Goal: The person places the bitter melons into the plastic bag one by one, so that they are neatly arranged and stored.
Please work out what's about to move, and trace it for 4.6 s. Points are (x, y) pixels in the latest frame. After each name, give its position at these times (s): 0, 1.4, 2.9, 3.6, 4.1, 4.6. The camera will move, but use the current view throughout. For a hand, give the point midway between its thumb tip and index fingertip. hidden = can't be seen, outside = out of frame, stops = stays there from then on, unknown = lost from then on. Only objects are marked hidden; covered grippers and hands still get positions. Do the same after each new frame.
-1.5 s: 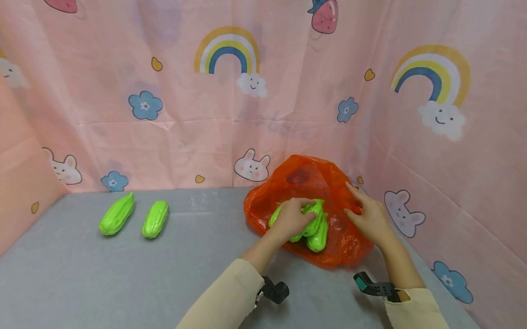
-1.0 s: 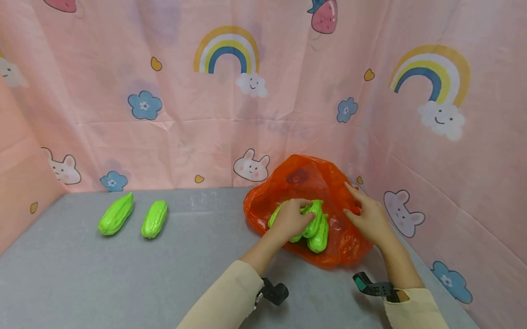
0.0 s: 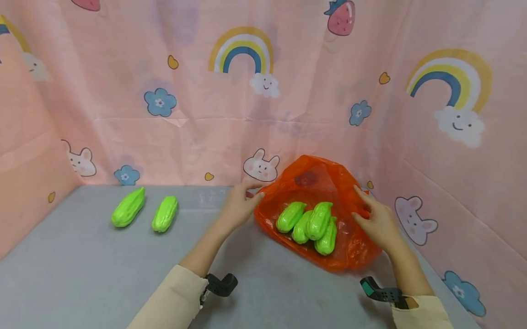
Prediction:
green bitter melon: (165, 214) (165, 214) (179, 203) (203, 192) (225, 187) (251, 183)
left hand: (272, 189) (188, 190) (190, 189) (215, 179) (237, 173) (263, 171)

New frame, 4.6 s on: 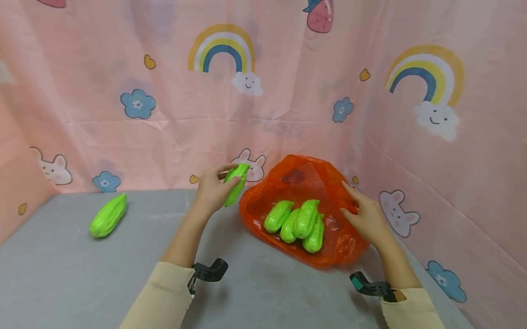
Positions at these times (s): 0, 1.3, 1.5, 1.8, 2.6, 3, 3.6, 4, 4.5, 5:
green bitter melon: (236, 185) (279, 198) (281, 201) (287, 204) (289, 210) stops
left hand: (248, 171) (291, 185) (293, 188) (298, 191) (301, 197) (298, 197) (297, 196) (289, 192) (256, 187) (218, 181)

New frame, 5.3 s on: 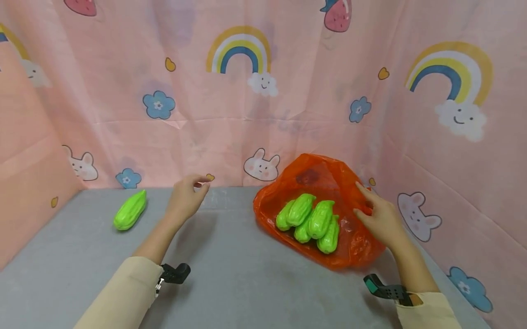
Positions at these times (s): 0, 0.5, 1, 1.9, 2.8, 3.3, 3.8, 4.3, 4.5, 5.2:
green bitter melon: (130, 210) (130, 210) (130, 210) (137, 210) (149, 207) (172, 196) (204, 193) (240, 193) (253, 190) (294, 190)
left hand: (217, 181) (186, 185) (158, 186) (144, 197) (163, 196) (186, 186) (217, 184) (253, 185) (265, 182) (307, 180)

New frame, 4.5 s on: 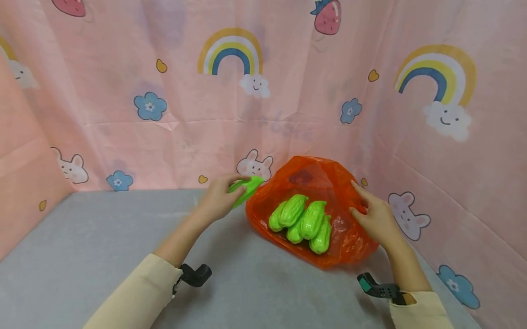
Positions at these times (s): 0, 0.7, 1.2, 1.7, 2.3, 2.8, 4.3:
green bitter melon: (245, 191) (286, 191) (297, 192) (307, 200) (308, 202) (308, 200) (310, 207)
left hand: (257, 183) (298, 181) (309, 181) (319, 189) (320, 192) (322, 192) (254, 199)

